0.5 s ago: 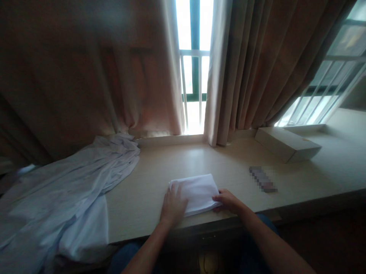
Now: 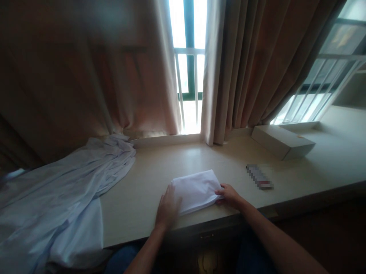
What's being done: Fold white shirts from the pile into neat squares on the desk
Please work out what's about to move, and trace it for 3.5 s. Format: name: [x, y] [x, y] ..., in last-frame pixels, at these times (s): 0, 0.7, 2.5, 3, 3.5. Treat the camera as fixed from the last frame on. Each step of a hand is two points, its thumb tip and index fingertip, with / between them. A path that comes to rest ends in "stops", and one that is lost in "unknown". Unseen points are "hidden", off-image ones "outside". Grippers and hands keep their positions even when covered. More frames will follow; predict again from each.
folded white shirt: [196, 191] [218, 164] hidden [245, 149] [245, 151]
right hand: [214, 192]/[213, 188] [230, 171]/[232, 168] unknown

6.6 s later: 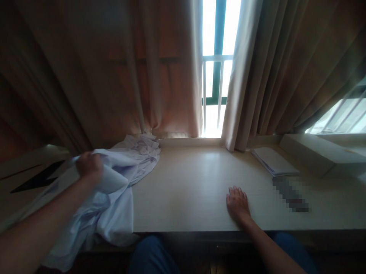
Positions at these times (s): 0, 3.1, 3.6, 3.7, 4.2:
white long-sleeved collared shirt: [100, 190] [191, 207] [205, 187] [212, 174] [236, 180]
left hand: [111, 157]/[109, 157] [200, 162]/[199, 155] [179, 122]/[179, 117] [178, 103]/[174, 102] [208, 171]/[206, 168]
right hand: [229, 196]/[230, 188] [226, 180]/[224, 173] [258, 129]/[266, 130] [270, 108]/[280, 109] [256, 125]/[249, 123]

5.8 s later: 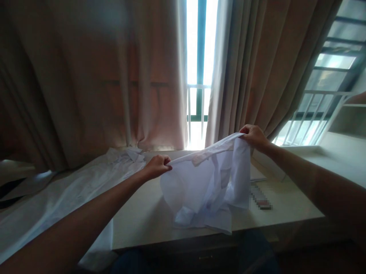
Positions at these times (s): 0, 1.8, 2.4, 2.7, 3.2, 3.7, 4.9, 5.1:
white long-sleeved collared shirt: [206, 183] hidden [194, 195] [192, 201] stops
left hand: [173, 169]/[171, 166] outside [167, 163]/[165, 164] [170, 173]/[167, 175] [169, 174]/[164, 178] [194, 175]/[188, 168] [180, 188]/[176, 181] [171, 193]/[167, 185]

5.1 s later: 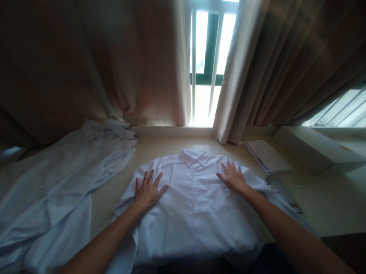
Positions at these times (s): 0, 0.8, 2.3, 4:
left hand: [167, 186]/[162, 174] [162, 188]/[158, 175] [162, 187]/[157, 175] [193, 165]/[191, 165]

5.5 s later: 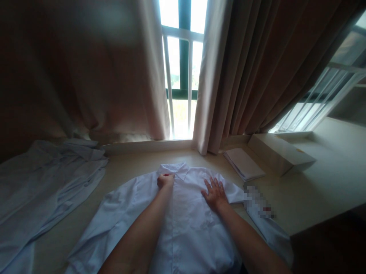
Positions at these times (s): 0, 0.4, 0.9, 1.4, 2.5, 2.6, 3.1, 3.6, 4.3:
white long-sleeved collared shirt: [174, 221] [174, 219] [174, 229] stops
left hand: [173, 175]/[170, 176] [172, 176]/[169, 176] [179, 209]/[175, 196] [178, 212]/[172, 197] [178, 224]/[172, 203] [178, 236]/[174, 212] [182, 254]/[177, 226] outside/[175, 246] [177, 271]/[176, 239]

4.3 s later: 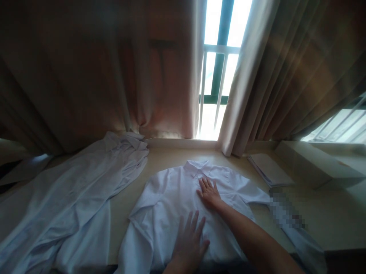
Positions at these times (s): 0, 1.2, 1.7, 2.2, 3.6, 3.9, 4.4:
left hand: [208, 243]/[206, 219] [197, 160]/[196, 159] [195, 159]/[194, 159] [190, 163]/[189, 160] [194, 171]/[190, 163] [164, 176]/[157, 171] [154, 178]/[150, 180]
right hand: [198, 190]/[200, 180] [198, 161]/[199, 160] [208, 161]/[209, 161] [209, 163]/[211, 166] [205, 175]/[206, 168] [200, 176]/[202, 167] [178, 176]/[180, 168]

